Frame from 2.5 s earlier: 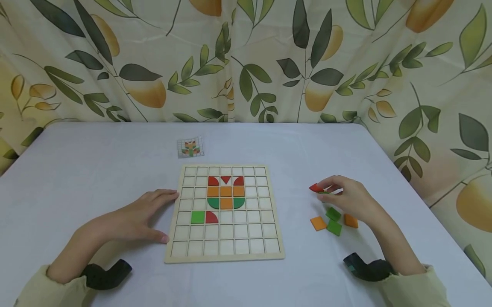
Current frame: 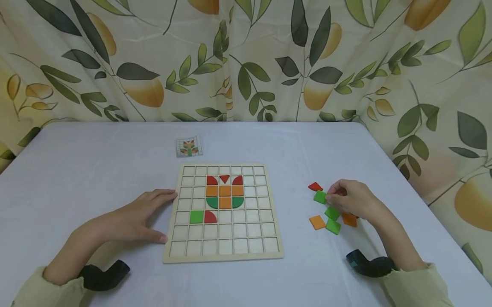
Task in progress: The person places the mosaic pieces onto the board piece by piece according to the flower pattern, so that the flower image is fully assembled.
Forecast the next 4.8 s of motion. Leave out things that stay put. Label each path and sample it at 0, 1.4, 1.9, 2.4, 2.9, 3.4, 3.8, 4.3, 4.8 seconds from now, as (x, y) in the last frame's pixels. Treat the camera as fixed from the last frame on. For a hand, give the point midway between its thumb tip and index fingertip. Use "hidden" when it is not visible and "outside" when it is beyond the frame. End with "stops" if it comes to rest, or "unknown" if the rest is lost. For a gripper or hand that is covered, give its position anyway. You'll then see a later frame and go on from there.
green square tile: (321, 197) (254, 205) (235, 210) (227, 213) stops
right hand: (335, 197) (271, 205) (250, 208) (241, 210) (239, 211) (239, 212) (239, 212) (239, 213) (242, 207)

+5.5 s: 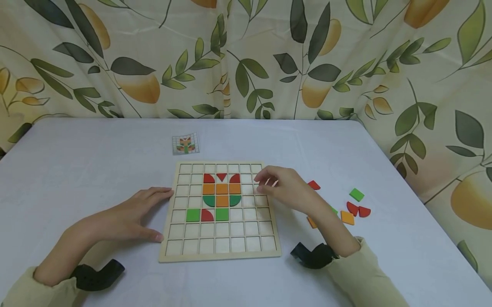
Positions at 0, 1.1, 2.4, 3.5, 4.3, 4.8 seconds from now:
red quarter-circle tile: (314, 185) (314, 185) (313, 184) (296, 182) (262, 189) (245, 201)
right hand: (265, 185) (312, 181) (318, 186) (304, 178) (275, 187) (259, 198)

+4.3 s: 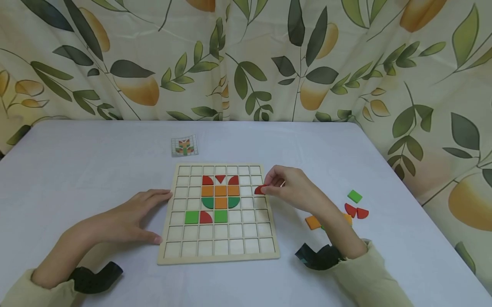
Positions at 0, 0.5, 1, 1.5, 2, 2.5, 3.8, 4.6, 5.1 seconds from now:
red quarter-circle tile: (261, 190) (243, 202) (237, 213) stops
right hand: (273, 188) (257, 200) (249, 207) (249, 211) (248, 211) (249, 213) (264, 198) (333, 184) (358, 180)

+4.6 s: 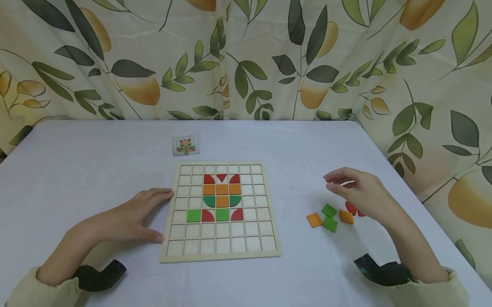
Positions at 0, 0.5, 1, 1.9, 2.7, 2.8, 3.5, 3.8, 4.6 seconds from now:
green square tile: (355, 194) (355, 194) (355, 194) (356, 194) (355, 193) (353, 193) (332, 188) (318, 192) (289, 201)
right hand: (334, 182) (358, 178) (363, 189) (365, 196) (364, 192) (363, 191) (343, 185) (330, 189) (302, 200)

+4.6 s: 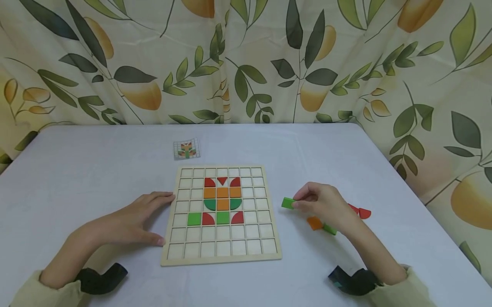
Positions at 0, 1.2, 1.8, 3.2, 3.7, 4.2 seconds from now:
green square tile: (288, 203) (252, 215) stops
right hand: (302, 202) (266, 211) (263, 213) (265, 214) (307, 200) (345, 199)

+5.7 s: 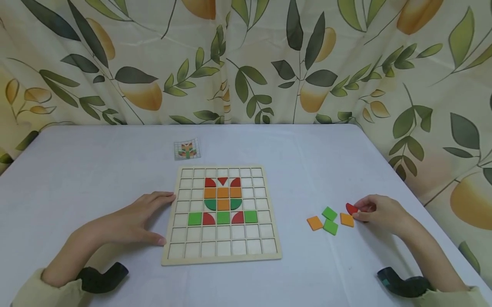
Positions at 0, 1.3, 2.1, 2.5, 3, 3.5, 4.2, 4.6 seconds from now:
red quarter-circle tile: (351, 209) (342, 204) (304, 208) (283, 218) (258, 227) (252, 231) stops
right hand: (363, 212) (351, 205) (312, 208) (292, 215) (268, 226) (262, 229) (260, 230) (259, 231)

